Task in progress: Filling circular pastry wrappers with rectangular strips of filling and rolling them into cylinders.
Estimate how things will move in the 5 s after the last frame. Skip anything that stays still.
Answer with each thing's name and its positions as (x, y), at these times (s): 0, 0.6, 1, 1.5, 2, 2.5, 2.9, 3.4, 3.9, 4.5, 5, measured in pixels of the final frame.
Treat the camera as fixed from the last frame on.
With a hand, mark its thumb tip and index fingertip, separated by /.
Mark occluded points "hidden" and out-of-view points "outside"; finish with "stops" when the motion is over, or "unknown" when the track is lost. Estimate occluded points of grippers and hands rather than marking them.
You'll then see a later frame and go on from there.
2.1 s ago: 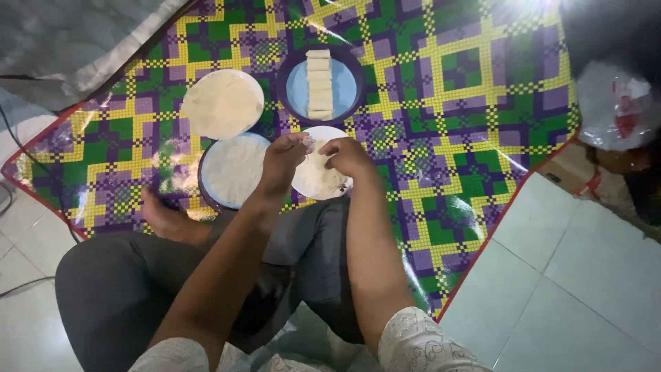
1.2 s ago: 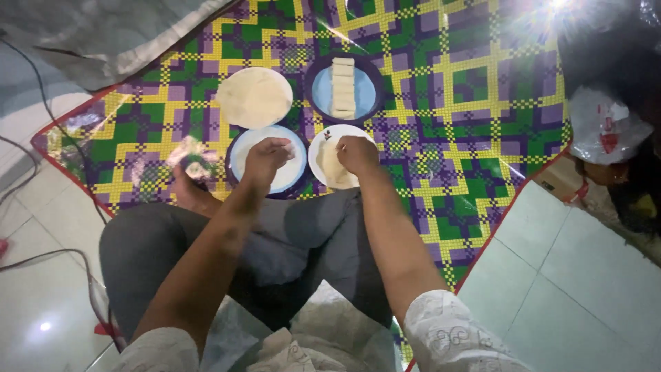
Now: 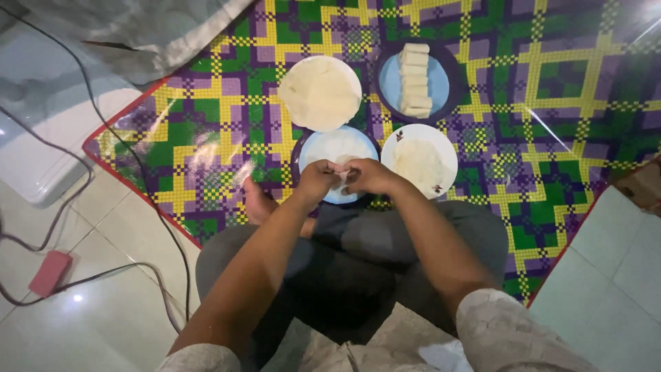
pinch of pale shredded filling: (342, 174) (340, 184) (342, 185) (347, 188) (346, 186) (350, 183) (353, 182) (353, 184) (349, 185) (346, 180) (344, 182)
left hand: (340, 178)/(342, 172) (327, 185)/(333, 182) (324, 187)/(332, 180) (328, 179)/(335, 178) (331, 183)/(337, 179) (336, 189)/(343, 178) (340, 193)/(346, 178) (338, 192)/(344, 175) (334, 185)/(342, 176) (338, 169)/(337, 173) (339, 166)/(340, 174)
right hand: (341, 194)/(341, 173) (347, 191)/(346, 184) (353, 186)/(345, 180) (357, 189)/(352, 188) (357, 190)/(354, 190) (360, 177)/(357, 181) (362, 179)/(357, 179) (362, 187)/(361, 187) (359, 189)/(359, 186) (356, 181)/(353, 176) (353, 180)/(350, 179)

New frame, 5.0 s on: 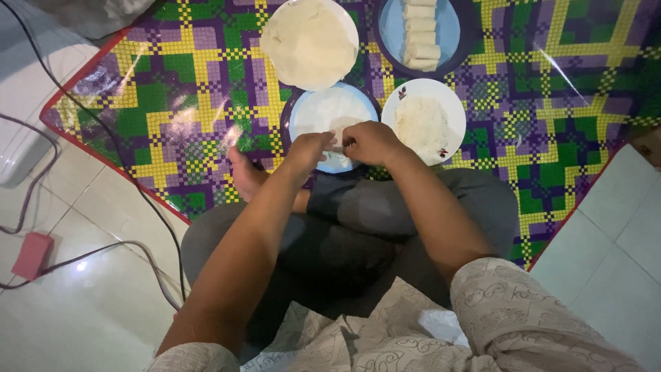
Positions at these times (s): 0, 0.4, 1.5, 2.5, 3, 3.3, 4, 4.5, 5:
left hand: (332, 133)/(334, 141) (332, 118)/(329, 130) (335, 126)/(326, 130) (331, 117)/(323, 128) (334, 113)/(337, 129) (338, 115)/(335, 128) (330, 107)/(326, 119) (302, 93)/(321, 97) (297, 94)/(318, 99)
right hand: (348, 148)/(345, 146) (351, 155)/(349, 153) (348, 145)/(358, 152) (348, 143)/(353, 149) (348, 144)/(340, 141) (341, 143)/(342, 141) (348, 149)/(345, 142) (335, 152)/(335, 137) (329, 152)/(336, 143)

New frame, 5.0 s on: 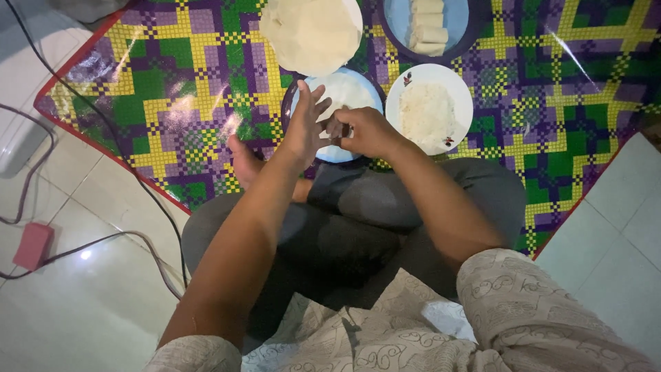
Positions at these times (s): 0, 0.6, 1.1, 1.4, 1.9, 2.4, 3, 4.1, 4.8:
pinch of pale shredded filling: (340, 137) (343, 135) (351, 124) (351, 125) (350, 129) stops
left hand: (297, 79)/(320, 86) (301, 80)/(318, 88) (313, 80)/(324, 91) (355, 104)/(343, 94) (405, 124)/(408, 115) (420, 108)/(421, 97) (428, 94)/(424, 93) (434, 79)/(430, 73) (416, 98)/(412, 82)
right hand: (331, 141)/(338, 132) (342, 138)/(342, 134) (351, 128)/(351, 116) (380, 126)/(373, 107) (476, 90)/(472, 84) (435, 107)/(429, 97) (440, 96)/(437, 92) (446, 96)/(435, 89) (441, 92)/(436, 87)

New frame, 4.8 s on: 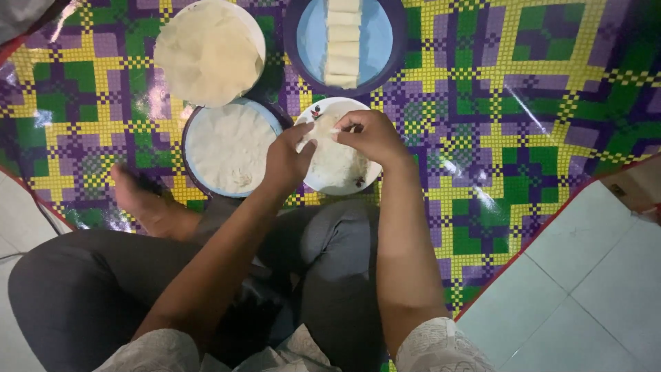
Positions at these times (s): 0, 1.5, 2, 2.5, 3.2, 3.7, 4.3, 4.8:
pinch of pale shredded filling: (323, 135) (224, 186) (219, 192) (224, 189) (226, 187) (220, 190) stops
left hand: (314, 143)/(313, 126) (210, 194)/(214, 186) (206, 192)/(217, 182) (205, 199)/(213, 184) (200, 197)/(214, 184) (199, 195)/(215, 184) (199, 195)/(215, 186) (207, 197)/(214, 188)
right hand: (340, 138)/(337, 132) (231, 183)/(232, 185) (226, 208)/(225, 199) (234, 193)/(227, 189) (239, 191)/(228, 182) (228, 200)/(214, 190) (237, 198)/(224, 190) (239, 189)/(223, 182)

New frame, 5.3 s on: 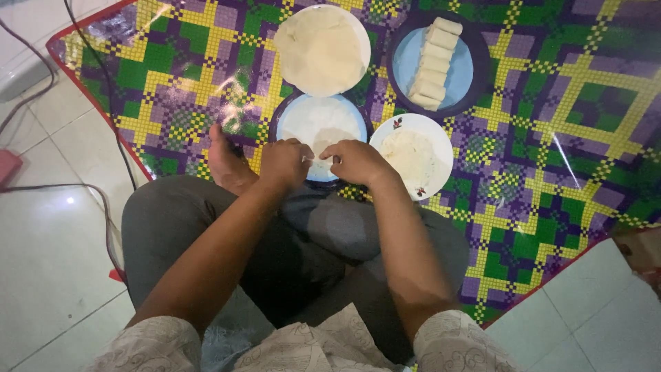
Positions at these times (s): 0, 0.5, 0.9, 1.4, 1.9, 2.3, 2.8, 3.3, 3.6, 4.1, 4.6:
left hand: (306, 162)/(308, 159) (322, 163)/(313, 159) (308, 161)/(306, 160) (312, 159)/(311, 158) (306, 163)/(314, 160) (303, 170)/(313, 157) (302, 166)/(311, 153) (297, 167)/(305, 147) (298, 169)/(304, 144) (301, 161)/(307, 147) (305, 162)/(313, 144)
right hand: (336, 163)/(323, 155) (333, 166)/(319, 164) (340, 164)/(322, 155) (353, 155)/(327, 139) (374, 154)/(352, 143) (376, 143)/(360, 126) (375, 142)/(364, 120) (375, 141)/(363, 118) (376, 139)/(365, 115) (377, 138)/(368, 112) (376, 136)/(366, 109)

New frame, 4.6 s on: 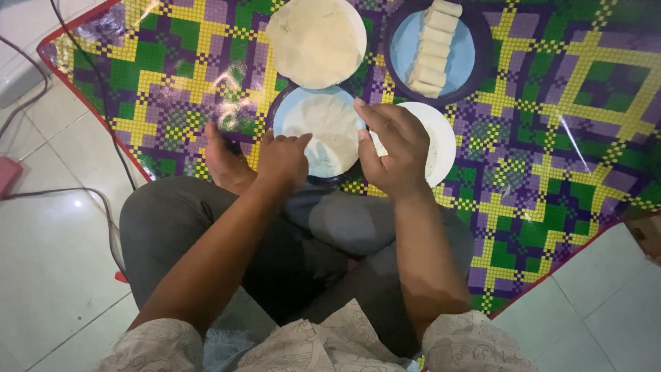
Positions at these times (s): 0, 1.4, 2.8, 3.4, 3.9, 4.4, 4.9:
left hand: (300, 156)/(307, 137) (297, 124)/(312, 117) (296, 124)/(298, 133) (302, 126)/(302, 134) (383, 168)/(388, 151) (433, 147)/(436, 136) (425, 138)/(416, 131)
right hand: (365, 127)/(353, 99) (316, 151)/(322, 134) (320, 153)/(316, 151) (333, 152)/(324, 146) (465, 137)/(464, 115) (454, 146)/(449, 141) (434, 145)/(438, 144)

